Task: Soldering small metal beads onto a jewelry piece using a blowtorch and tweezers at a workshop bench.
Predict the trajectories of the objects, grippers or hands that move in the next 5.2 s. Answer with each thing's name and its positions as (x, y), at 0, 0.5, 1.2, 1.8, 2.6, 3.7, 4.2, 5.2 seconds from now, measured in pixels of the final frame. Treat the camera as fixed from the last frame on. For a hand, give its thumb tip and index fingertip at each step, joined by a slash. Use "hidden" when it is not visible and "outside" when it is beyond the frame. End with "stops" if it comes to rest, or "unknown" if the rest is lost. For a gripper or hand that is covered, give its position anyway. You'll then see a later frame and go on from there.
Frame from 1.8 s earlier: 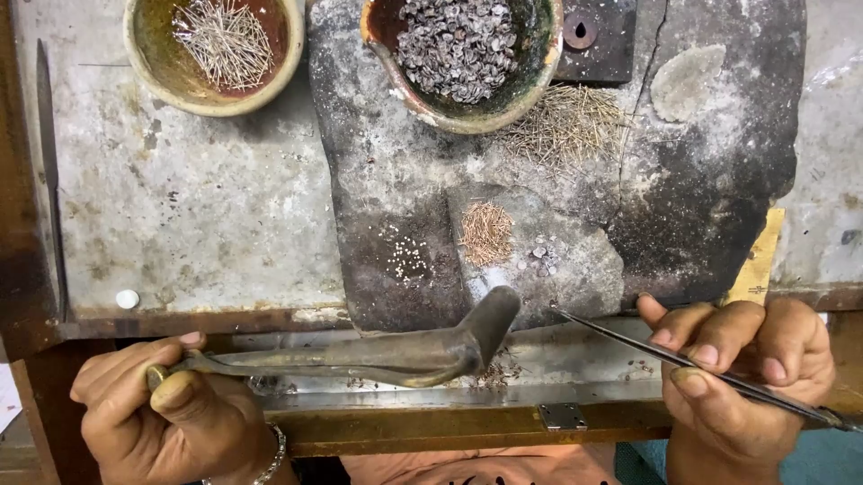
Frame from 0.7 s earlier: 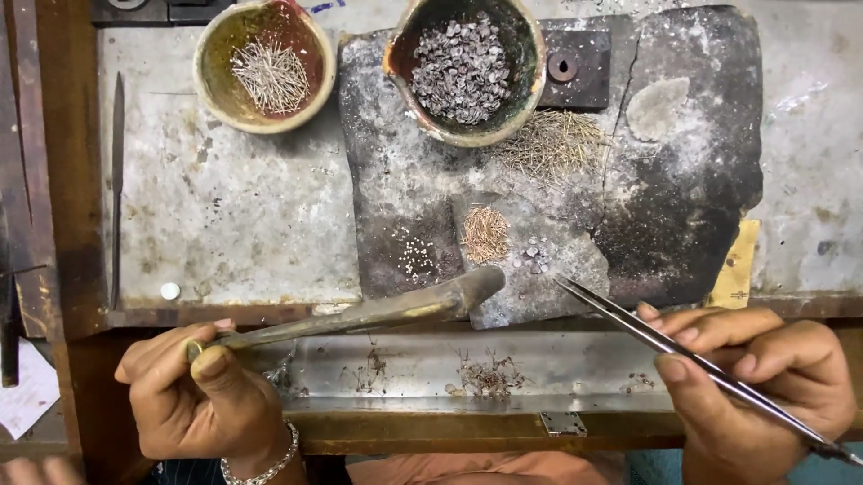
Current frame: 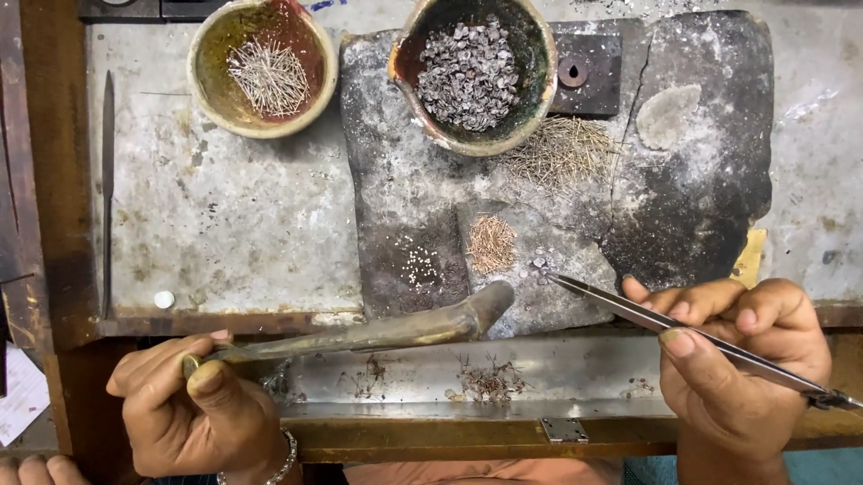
brass blowtorch: (371, 335) (371, 336) (386, 335) (393, 340) (397, 351) (396, 363) (394, 362) (396, 354)
long steel tweezers: (701, 339) (699, 339) (697, 354) (685, 346) stops
left hand: (201, 367)/(194, 352) (203, 365)/(200, 349) (225, 360)/(218, 348) (239, 352)/(237, 340) (230, 359)/(225, 347) (221, 368)/(212, 354) (229, 364)/(222, 355) (235, 360)/(232, 349)
right hand: (678, 341)/(739, 327) (677, 341)/(739, 330) (685, 353)/(747, 360) (673, 349)/(732, 351) (668, 350)/(730, 355) (672, 339)/(728, 345) stops

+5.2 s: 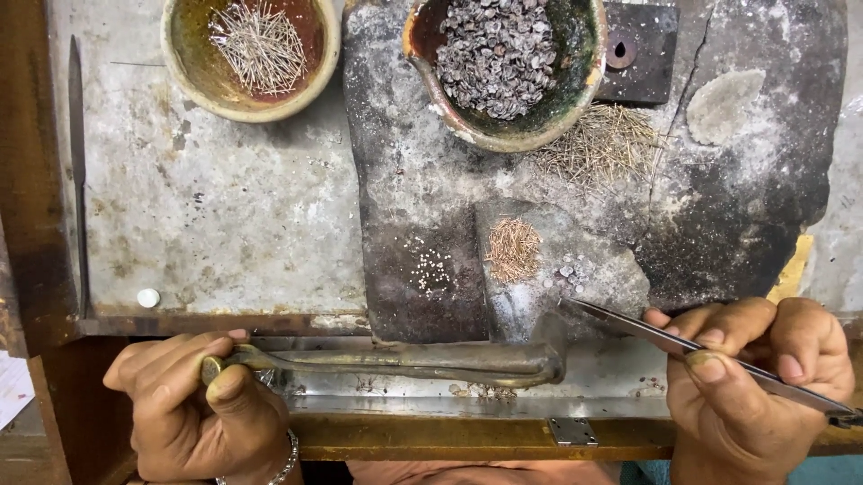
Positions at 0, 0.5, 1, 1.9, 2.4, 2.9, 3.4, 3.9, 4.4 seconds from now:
brass blowtorch: (405, 361) (399, 357) (379, 344) (356, 292) (319, 286) (177, 239) (164, 231) (218, 244) (242, 243)
long steel tweezers: (715, 358) (714, 359) (714, 357) (623, 434) (743, 410) (655, 437) (520, 309) (740, 336) (745, 347)
left hand: (228, 373)/(225, 355) (219, 372)/(209, 354) (190, 370)/(184, 355) (171, 369)/(173, 347) (135, 383)/(144, 359) (52, 408)/(81, 384) (40, 408)/(66, 385) (69, 399)/(91, 374) (95, 389)/(107, 372)
right hand: (707, 356)/(769, 364) (708, 355)/(768, 366) (708, 356)/(774, 366) (586, 419)/(641, 432) (731, 422)/(789, 428) (595, 417)/(631, 424) (455, 283)/(487, 288) (718, 345)/(797, 332) (729, 361)/(800, 344)

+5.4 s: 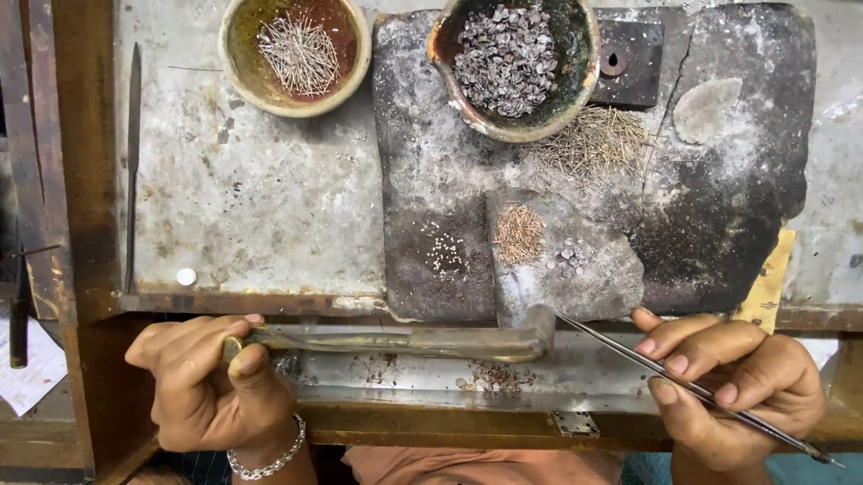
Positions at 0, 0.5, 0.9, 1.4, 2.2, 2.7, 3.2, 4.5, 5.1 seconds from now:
brass blowtorch: (405, 342) (407, 338) (405, 337) (339, 301) (116, 241) (371, 322) (405, 321) (413, 354) (413, 354)
long steel tweezers: (694, 389) (691, 392) (690, 394) (732, 377) (535, 289) (699, 354) (668, 390) (691, 369) (691, 368)
left hand: (249, 349)/(244, 335) (254, 344)/(247, 332) (245, 347)/(239, 337) (174, 352)/(180, 347) (61, 388)/(86, 380) (204, 353)/(201, 341) (254, 342)/(243, 332) (253, 358)/(245, 339) (249, 364)/(243, 341)
right hand: (668, 386)/(726, 395) (665, 386)/(724, 396) (659, 386)/(721, 399) (717, 384)/(781, 384) (468, 252)/(522, 279) (690, 361)/(746, 377) (652, 397)/(719, 416) (675, 367)/(740, 381) (668, 365)/(739, 377)

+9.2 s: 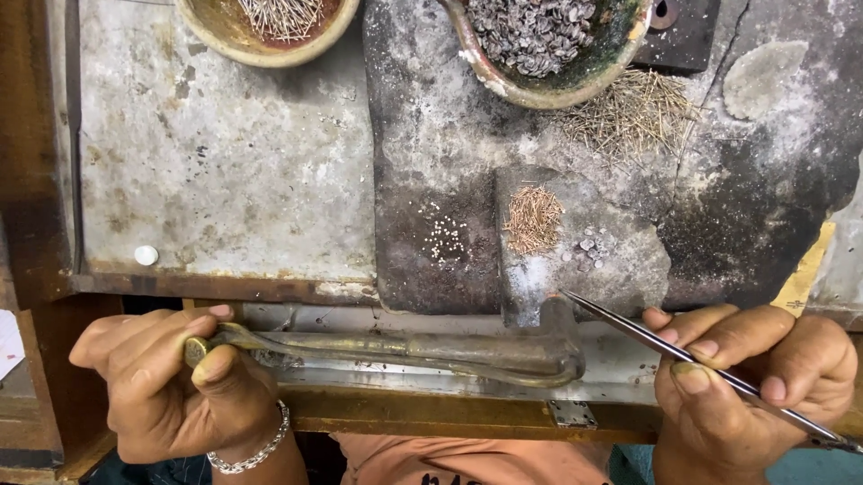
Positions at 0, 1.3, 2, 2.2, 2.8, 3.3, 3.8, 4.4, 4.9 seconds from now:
brass blowtorch: (407, 352) (346, 344) (334, 324) (328, 309) (343, 296) (352, 303) (354, 310) (364, 320) (371, 325)
long steel tweezers: (712, 369) (709, 383) (692, 436) (626, 419) (757, 406) (717, 396) (668, 410) (676, 401) (668, 403)
left hand: (217, 358)/(208, 329) (118, 372)/(127, 355) (120, 365)/(124, 347) (126, 361)/(132, 343) (142, 348)/(149, 330) (157, 353)/(157, 328) (155, 363)/(159, 338) (173, 359)/(170, 332) (175, 360)/(170, 338)
right hand: (689, 363)/(770, 381) (682, 386)/(765, 404) (654, 440)/(720, 448) (591, 408)/(641, 427) (703, 395)/(787, 409) (676, 383)/(756, 404) (637, 429)/(726, 462) (650, 412)/(739, 443) (640, 429)/(732, 470)

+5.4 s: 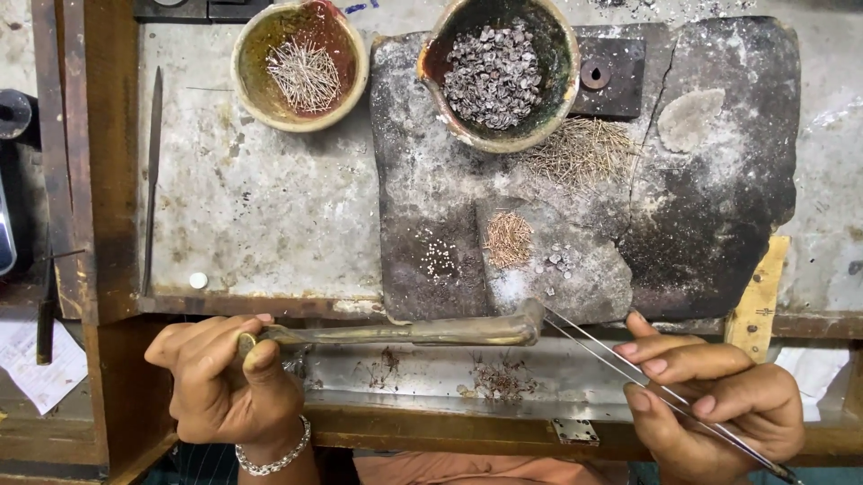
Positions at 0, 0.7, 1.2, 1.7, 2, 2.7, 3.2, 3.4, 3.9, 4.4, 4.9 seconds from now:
brass blowtorch: (407, 333) (407, 333) (396, 329) (408, 338) (429, 341) (409, 329) (414, 328) (425, 327) (442, 327) (373, 313) (357, 321)
long steel tweezers: (667, 395) (667, 389) (666, 389) (668, 399) (679, 396) (680, 391) (677, 385) (683, 392) (688, 397) (669, 400) (667, 391)
left hand: (263, 344)/(256, 330) (257, 345)/(251, 336) (244, 347)/(237, 338) (259, 350)/(253, 340) (282, 344)/(271, 330) (259, 345)/(253, 336) (268, 343)/(263, 331) (277, 343)/(271, 330) (295, 335)/(284, 326) (213, 352)/(213, 347) (194, 360)/(196, 356)
right hand: (641, 398)/(708, 407) (642, 391)/(710, 404) (649, 395)/(716, 415) (657, 410)/(727, 431) (662, 398)/(731, 422) (654, 394)/(729, 411) (651, 385)/(721, 405) (662, 397)/(732, 418) (668, 402)/(739, 419) (664, 422)/(728, 424) (632, 390)/(693, 392)

